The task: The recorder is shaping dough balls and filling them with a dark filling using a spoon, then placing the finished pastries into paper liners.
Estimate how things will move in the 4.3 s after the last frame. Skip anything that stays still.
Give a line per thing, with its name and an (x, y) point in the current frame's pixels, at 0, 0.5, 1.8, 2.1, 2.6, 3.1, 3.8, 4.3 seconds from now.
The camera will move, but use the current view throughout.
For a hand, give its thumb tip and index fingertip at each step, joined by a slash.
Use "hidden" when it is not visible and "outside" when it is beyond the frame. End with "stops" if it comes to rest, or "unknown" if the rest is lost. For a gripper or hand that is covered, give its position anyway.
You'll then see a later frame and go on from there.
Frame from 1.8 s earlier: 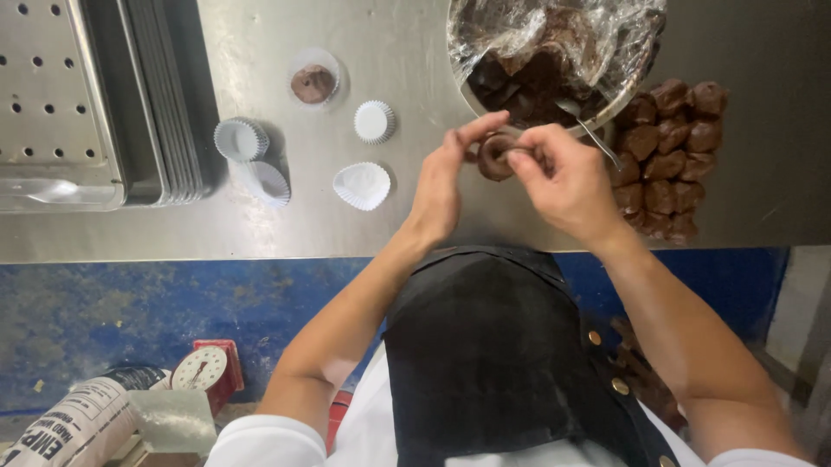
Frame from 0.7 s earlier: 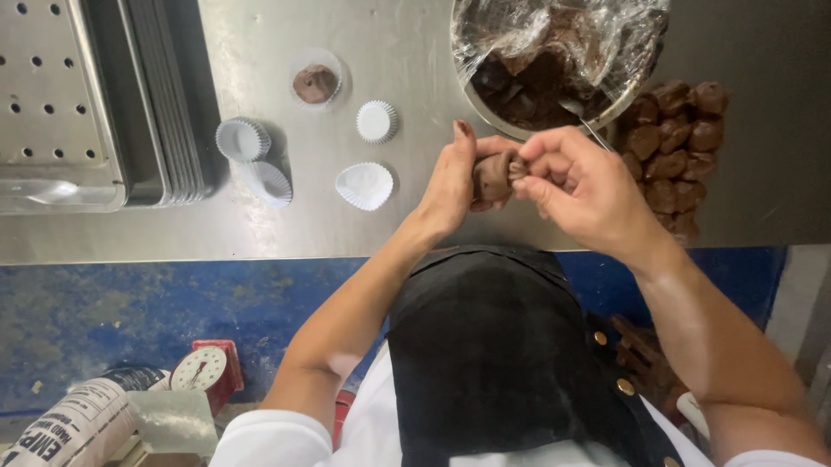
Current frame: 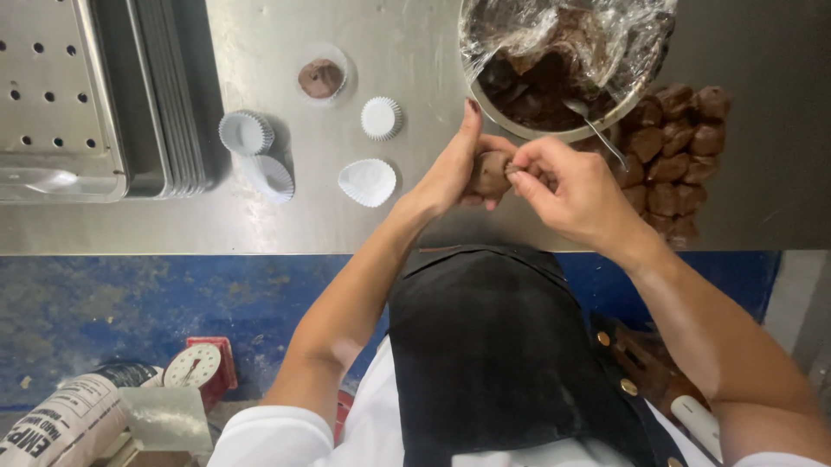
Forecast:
brown dough ball: (492, 174) (496, 172) (481, 156) (486, 148) (444, 159) (457, 178) (341, 192) (326, 74)
white paper liner: (367, 182) (367, 182) (367, 182) (367, 182) (367, 182) (367, 182) (341, 186) (321, 63)
stack of white paper liners: (367, 184) (367, 184) (367, 184) (367, 184) (367, 184) (367, 184) (350, 187) (326, 146)
left hand: (463, 103)/(515, 166) (464, 118)/(521, 163) (440, 124)/(497, 115) (420, 114)/(496, 113) (410, 107)/(453, 142) (421, 127)/(480, 142) (304, 201)/(321, 192) (295, 180)/(320, 171)
right hand: (514, 177)/(517, 163) (517, 179)/(523, 168) (494, 159)/(493, 146) (542, 127)/(539, 132) (538, 171)/(552, 122) (471, 203)/(476, 147) (361, 201)/(343, 184) (326, 94)/(333, 28)

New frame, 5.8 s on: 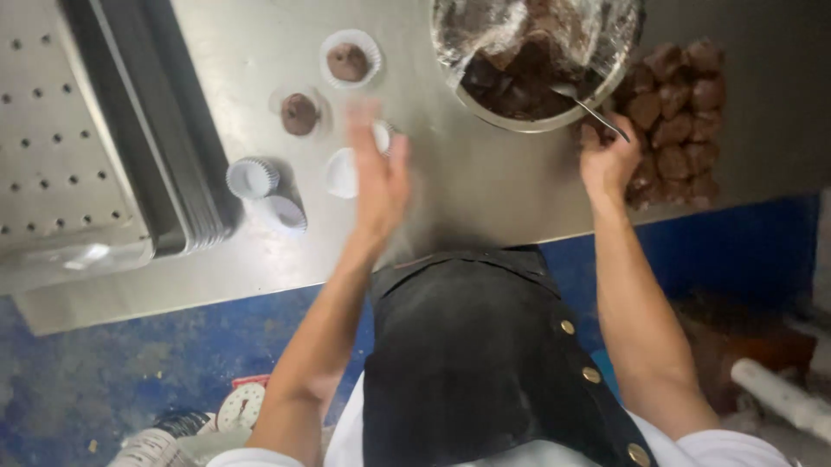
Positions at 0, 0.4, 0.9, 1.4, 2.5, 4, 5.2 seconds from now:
brown dough ball: (600, 132) (474, 231) (451, 192) (450, 225) (445, 149) (467, 115) (449, 125)
metal spoon: (588, 110) (588, 110) (588, 110) (588, 110) (533, 116) (515, 131) (489, 133)
left hand: (401, 140)/(372, 101) (437, 152)/(481, 130) (386, 133)/(476, 72) (402, 157)/(432, 95) (435, 143)/(437, 132) (428, 109)/(459, 96) (413, 117)/(437, 104)
right hand: (591, 132)/(610, 119) (488, 211)/(475, 208) (424, 169)/(551, 109) (494, 233)/(514, 216) (547, 125)/(539, 118) (531, 157)/(523, 126) (508, 169)/(497, 139)

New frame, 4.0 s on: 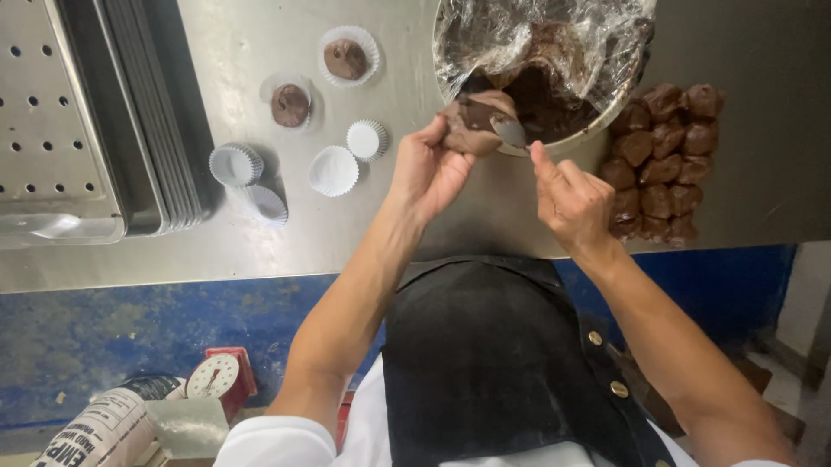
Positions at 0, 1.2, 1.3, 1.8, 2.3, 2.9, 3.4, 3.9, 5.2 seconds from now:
brown dough ball: (478, 122) (459, 131) (444, 121) (453, 140) (462, 132) (477, 151) (490, 169) (491, 180) (482, 175)
metal spoon: (526, 145) (499, 146) (510, 154) (573, 126) stops
left hand: (438, 112)/(471, 101) (421, 118)/(447, 107) (409, 113)/(435, 101) (422, 123)/(448, 108) (455, 135)/(460, 108) (476, 162)/(475, 124) (490, 168)/(499, 138) (491, 174)/(507, 151) (439, 159)/(475, 123)
right hand: (540, 171)/(535, 140) (515, 183)/(506, 151) (528, 189)/(519, 160) (588, 135)/(581, 123) (487, 166)/(491, 146) (508, 169)/(513, 158) (511, 182)/(528, 143) (511, 191)/(513, 163) (501, 185)/(501, 167)

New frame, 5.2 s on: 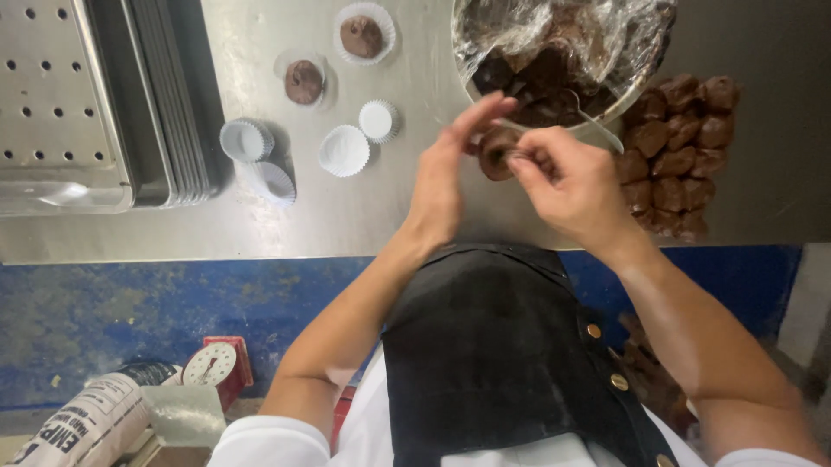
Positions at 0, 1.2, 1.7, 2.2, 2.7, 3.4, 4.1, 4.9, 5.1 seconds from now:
brown dough ball: (499, 152) (493, 157) (494, 158) (493, 157) (477, 172) (330, 148) (392, 70) (408, 65) (408, 65)
white paper liner: (344, 150) (344, 150) (344, 150) (344, 150) (344, 150) (323, 149) (389, 69) (409, 64) (409, 64)
stack of white paper liners: (344, 153) (344, 153) (344, 153) (344, 153) (344, 153) (326, 151) (318, 146) stops
left hand: (459, 131)/(494, 99) (449, 106)/(516, 124) (452, 114)/(514, 132) (460, 130)/(503, 120) (440, 156)/(480, 127) (294, 189)/(309, 176) (273, 177)/(269, 164) (494, 395)/(546, 371) (513, 398)/(577, 395)
right hand: (516, 164)/(517, 146) (517, 162)/(520, 147) (514, 161)/(522, 140) (505, 162)/(506, 139) (490, 186)/(491, 175) (333, 163)/(317, 150) (372, 87)/(382, 32) (450, 181)/(450, 147) (586, 156)/(587, 153)

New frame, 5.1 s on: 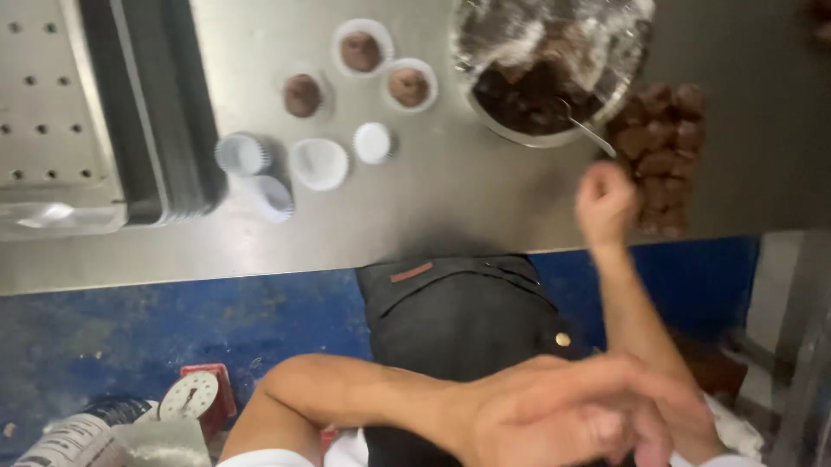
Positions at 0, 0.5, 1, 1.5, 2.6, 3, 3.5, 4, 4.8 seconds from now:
brown dough ball: (627, 112) (649, 103) (558, 198) (548, 195) (556, 170) (517, 149) (480, 164) (493, 148) (532, 127)
metal spoon: (584, 130) (584, 130) (584, 130) (584, 130) (584, 130) (584, 130) (594, 119) (577, 124) (562, 133)
left hand: (597, 412)/(650, 405) (683, 298)/(712, 309) (508, 103)/(566, 92) (473, 104)/(554, 39) (512, 151)/(527, 153) (500, 134)/(510, 120) (467, 150)/(474, 141) (488, 153)/(487, 134) (493, 111)/(531, 109)
right hand: (592, 172)/(592, 169) (646, 124)/(652, 106) (557, 189)/(548, 178) (509, 125)/(571, 57) (598, 174)/(591, 147) (553, 186)/(568, 139) (595, 126)/(599, 125) (581, 129)/(573, 127) (562, 163)/(559, 133)

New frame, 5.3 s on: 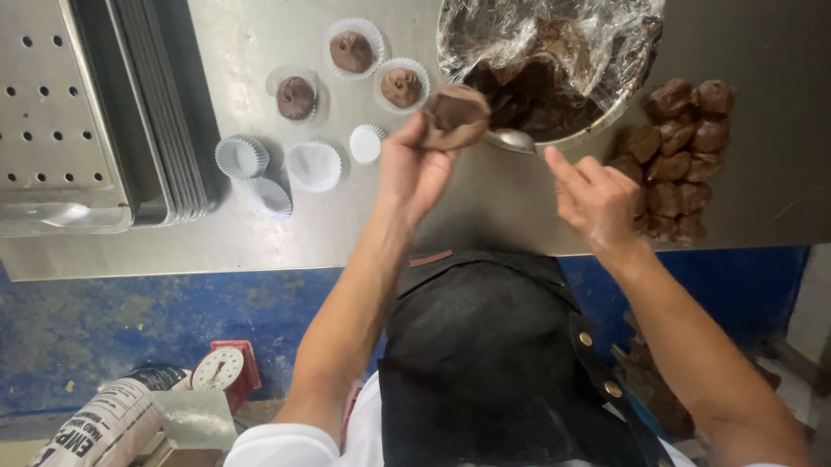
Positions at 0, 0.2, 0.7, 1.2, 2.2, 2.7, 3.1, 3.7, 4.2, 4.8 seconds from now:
brown dough ball: (453, 117) (432, 117) (440, 155) (454, 111) (487, 147) (495, 157) (498, 169) (496, 163) (488, 171) (481, 163)
metal spoon: (538, 148) (572, 131) (530, 134) (537, 149) (555, 144) (555, 144) (555, 144) (555, 144) (555, 144) hidden
left hand: (420, 108)/(447, 95) (402, 107)/(425, 90) (426, 142)/(438, 129) (422, 101)/(450, 87) (495, 175)/(495, 120) (497, 166)/(506, 124) (497, 167)/(513, 139) (462, 152)/(493, 125) (468, 138)/(497, 127) (450, 166)/(480, 130)
right hand: (558, 173)/(549, 150) (583, 150)/(583, 127) (554, 140)/(544, 131) (561, 186)/(553, 161) (519, 161)/(524, 152) (522, 167)/(527, 157) (515, 175)/(516, 163) (515, 169)/(523, 160) (502, 180)/(497, 149) (507, 182)/(501, 147)

